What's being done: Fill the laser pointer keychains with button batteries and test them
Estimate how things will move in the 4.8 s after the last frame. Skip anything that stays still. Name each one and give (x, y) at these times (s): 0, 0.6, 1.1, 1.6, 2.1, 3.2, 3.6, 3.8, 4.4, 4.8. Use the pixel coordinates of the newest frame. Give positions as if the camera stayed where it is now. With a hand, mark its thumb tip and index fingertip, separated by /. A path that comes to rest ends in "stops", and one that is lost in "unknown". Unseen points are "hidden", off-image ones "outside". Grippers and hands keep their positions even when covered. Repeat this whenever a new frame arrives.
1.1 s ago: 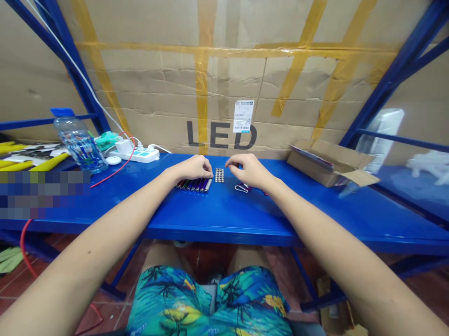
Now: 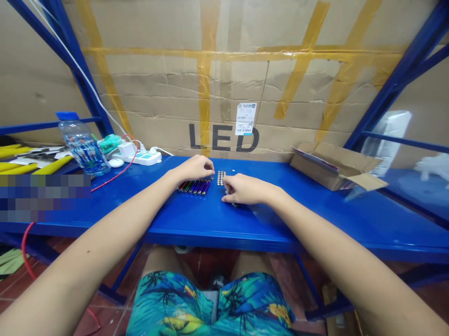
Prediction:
silver laser pointer: (231, 181) (251, 174) (242, 177) (232, 186) stops
button battery: (218, 184) (218, 184) (218, 184) (218, 184) (220, 190) (235, 183) hidden hidden hidden hidden
button battery: (222, 184) (222, 184) (222, 184) (222, 184) (222, 184) (222, 184) (222, 184) (222, 184) (227, 181) (235, 182)
left hand: (213, 172)/(213, 174) (220, 181)/(224, 187) (221, 184)/(226, 190) (215, 185)/(218, 186) (216, 191)/(217, 192) (232, 182)/(234, 184) (225, 178)/(229, 181) (218, 183)/(222, 187) (224, 179)/(224, 180) (233, 180)/(234, 183)
right hand: (225, 200)/(230, 194) (250, 170)/(248, 170) (241, 176)/(241, 173) (235, 187)/(234, 181) (235, 191)/(230, 187) (236, 189)/(234, 186) (236, 192)/(233, 189) (235, 192)/(232, 189) (236, 191)/(233, 188) (235, 188)/(235, 185)

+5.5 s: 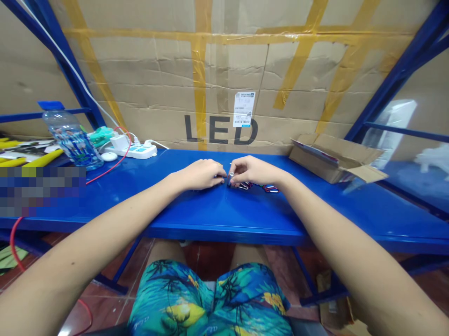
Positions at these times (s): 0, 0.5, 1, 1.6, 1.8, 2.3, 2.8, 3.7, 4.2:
silver laser pointer: (230, 178) (231, 177) (230, 178) (228, 178) (228, 178) (228, 177) (229, 165) (217, 158) (225, 165)
button battery: (224, 180) (223, 176) (231, 174) hidden hidden hidden hidden hidden hidden
left hand: (222, 180)/(224, 182) (221, 176)/(221, 178) (229, 175)/(232, 178) (209, 167)/(209, 170) (209, 169)/(209, 172) (219, 178)/(221, 181) (230, 176)/(226, 169) (222, 161)/(219, 166) (229, 168)/(222, 174)
right hand: (232, 183)/(233, 178) (231, 183)/(233, 178) (233, 182)/(233, 178) (229, 183)/(229, 180) (229, 183)/(228, 180) (230, 182)/(228, 180) (227, 167)/(231, 171) (226, 169)/(226, 172) (230, 163)/(230, 163)

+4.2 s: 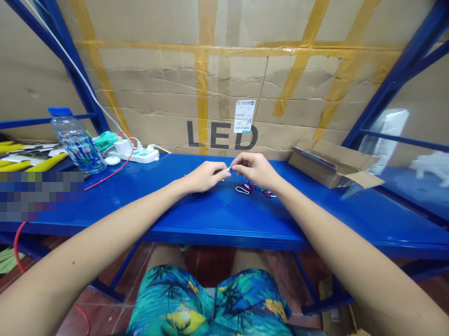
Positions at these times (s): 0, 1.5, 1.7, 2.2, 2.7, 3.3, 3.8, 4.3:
silver laser pointer: (227, 170) (229, 173) (230, 172) (230, 174) (229, 172) (230, 172) (220, 161) (214, 158)
left hand: (230, 173)/(224, 179) (230, 172)/(229, 177) (230, 171)/(231, 176) (232, 175)/(230, 179) (230, 172)/(228, 177) (231, 173)/(230, 177) (220, 161)/(221, 165) (217, 157)/(217, 160)
right hand: (232, 168)/(232, 169) (232, 175)/(240, 181) (234, 172)/(239, 179) (233, 175)/(240, 180) (235, 172)/(243, 179) (235, 174)/(242, 178) (230, 178)/(236, 180) (238, 195)/(238, 197)

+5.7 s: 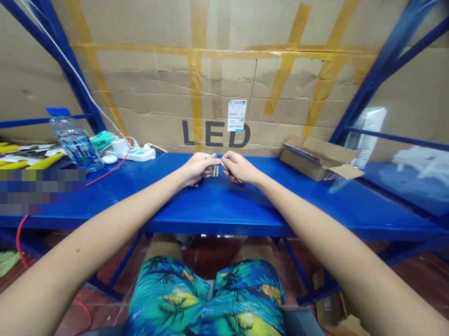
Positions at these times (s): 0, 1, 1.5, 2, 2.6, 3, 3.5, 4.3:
left hand: (226, 160)/(211, 166) (225, 159)/(215, 168) (225, 159)/(219, 166) (218, 158)/(218, 167) (221, 166)/(218, 166) (219, 164)/(217, 163) (212, 158)/(213, 161) (213, 158)/(213, 162)
right hand: (222, 160)/(225, 163) (221, 165)/(213, 163) (223, 162)/(217, 163) (225, 161)/(218, 163) (225, 164)/(217, 164) (226, 165)/(218, 163) (229, 163)/(223, 160) (228, 161)/(227, 164)

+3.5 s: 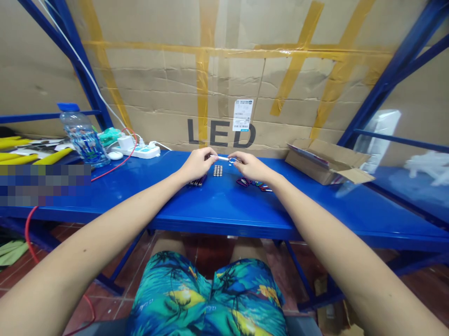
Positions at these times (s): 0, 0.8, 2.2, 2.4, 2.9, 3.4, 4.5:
left hand: (217, 157)/(217, 160) (218, 157)/(217, 161) (226, 158)/(217, 169) (207, 134)/(221, 152) (201, 132)/(218, 152) stops
right hand: (234, 162)/(227, 159) (232, 161)/(232, 164) (222, 165)/(229, 173) (228, 163)/(229, 170) stops

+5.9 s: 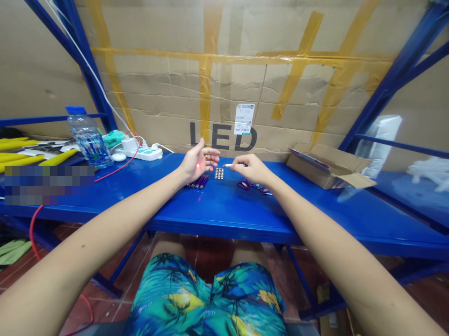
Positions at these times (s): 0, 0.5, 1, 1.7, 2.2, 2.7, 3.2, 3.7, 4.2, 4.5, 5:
silver laser pointer: (229, 165) (230, 162) (225, 162) (220, 165) (220, 166) (219, 166) (221, 166) (223, 166) stops
purple laser pointer: (205, 182) (205, 182) (205, 182) (205, 182) (205, 182) (205, 182) (204, 182) (215, 183) (227, 185) (234, 186) (233, 176)
left hand: (204, 136)/(219, 154) (202, 134)/(218, 153) (192, 136)/(198, 149) (192, 139)/(198, 150) (194, 140)/(199, 151) (197, 142)/(200, 153) (205, 172)/(209, 173) (208, 174)/(211, 176) (216, 174)/(220, 179) stops
right hand: (231, 166)/(234, 173) (232, 163)/(236, 170) (226, 164)/(229, 168) (227, 166)/(224, 166) (226, 166)/(224, 167) (225, 166)/(223, 165) (212, 177)/(204, 180) (216, 186)/(214, 190) (235, 198)/(232, 195) (238, 189)/(234, 186) (237, 179)/(234, 175)

